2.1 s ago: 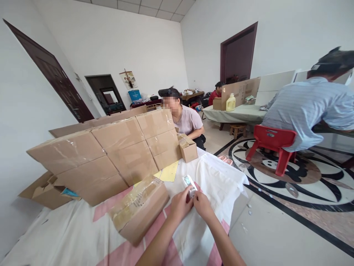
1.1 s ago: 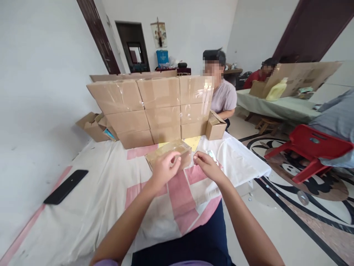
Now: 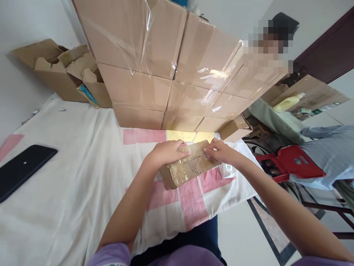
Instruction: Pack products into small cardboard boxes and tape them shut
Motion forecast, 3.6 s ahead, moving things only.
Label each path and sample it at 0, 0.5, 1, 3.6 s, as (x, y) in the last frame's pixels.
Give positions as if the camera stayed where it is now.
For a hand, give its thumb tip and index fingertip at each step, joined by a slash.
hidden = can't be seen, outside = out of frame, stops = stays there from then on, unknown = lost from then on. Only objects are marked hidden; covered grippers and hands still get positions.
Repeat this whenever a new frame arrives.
taped brown cardboard box: (188, 164) (189, 164) (189, 163) (242, 128)
left hand: (188, 152)/(183, 145) (190, 153)/(183, 147) (190, 152)/(183, 147) (149, 185)/(153, 181)
right hand: (202, 148)/(210, 155) (203, 150)/(210, 158) (203, 151)/(210, 160) (235, 138)/(249, 128)

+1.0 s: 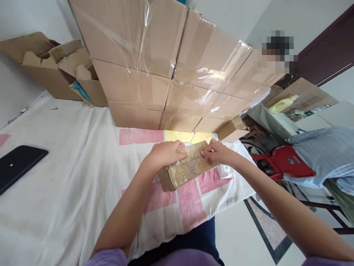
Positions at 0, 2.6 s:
taped brown cardboard box: (188, 164) (240, 129)
left hand: (188, 153)/(182, 147) (147, 188)/(151, 183)
right hand: (202, 152)/(208, 161) (233, 138)/(246, 129)

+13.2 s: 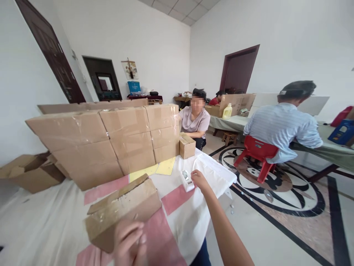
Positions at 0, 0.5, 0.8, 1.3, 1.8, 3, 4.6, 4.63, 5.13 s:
right hand: (190, 178)/(190, 176) (190, 179)/(188, 182) (186, 174)/(187, 181) (186, 179)/(189, 179) (189, 179)/(189, 181) (191, 192)/(194, 194) (131, 201)/(129, 190) stops

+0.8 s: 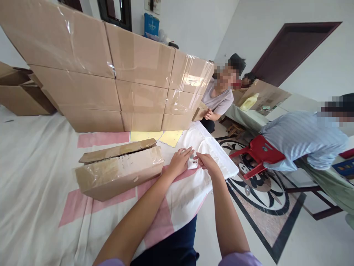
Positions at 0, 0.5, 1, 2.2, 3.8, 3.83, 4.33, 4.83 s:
long brown cardboard box: (121, 170) (121, 170) (121, 170) (121, 170) (127, 165) stops
left hand: (185, 161)/(194, 151) (185, 161)/(194, 151) (195, 169)/(193, 149) (192, 168)/(193, 150) (89, 166)/(97, 156) (90, 165)/(97, 155) (91, 164)/(99, 154) (100, 162)/(95, 157)
right hand: (195, 154)/(194, 160) (194, 159)/(197, 160) (198, 160)/(198, 162) (196, 173)/(198, 175) (136, 165)/(134, 151) (136, 165)/(134, 151) (135, 164)/(134, 151) (146, 169)/(153, 142)

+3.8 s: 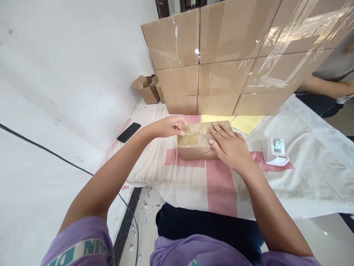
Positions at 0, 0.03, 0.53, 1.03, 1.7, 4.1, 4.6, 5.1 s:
long brown cardboard box: (202, 140) (203, 140) (202, 140) (204, 141) (197, 141) (180, 132) stops
small blue and white sticker: hidden hidden hidden hidden hidden hidden (170, 90) (229, 142)
left hand: (184, 133)/(187, 128) (184, 132)/(187, 127) (183, 133)/(186, 127) (188, 133)/(183, 130) (176, 132)/(176, 126) (142, 103)/(144, 105) (169, 90)/(170, 89) unknown
right hand: (212, 141)/(210, 129) (212, 141)/(210, 129) (211, 140)/(210, 129) (221, 146)/(229, 123) unknown

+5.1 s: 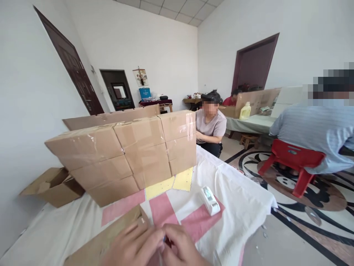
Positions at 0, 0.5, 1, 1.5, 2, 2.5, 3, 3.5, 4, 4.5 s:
long brown cardboard box: (108, 240) (108, 240) (116, 246) (116, 251) (116, 250) (111, 263) (111, 258) (182, 193) (212, 154) (207, 151)
small blue and white sticker: (165, 239) outside (151, 240) (149, 236) (146, 234) (143, 252) (144, 247) (177, 204) (198, 176) (212, 158)
right hand: (160, 248)/(164, 252) (175, 265)/outside (154, 235)/(155, 243) (150, 231)/(151, 236) (145, 233)/(142, 221) (143, 249)/(139, 235) (144, 247)/(139, 240) (200, 207)/(196, 197) (219, 167)/(219, 167) (221, 166)/(222, 169)

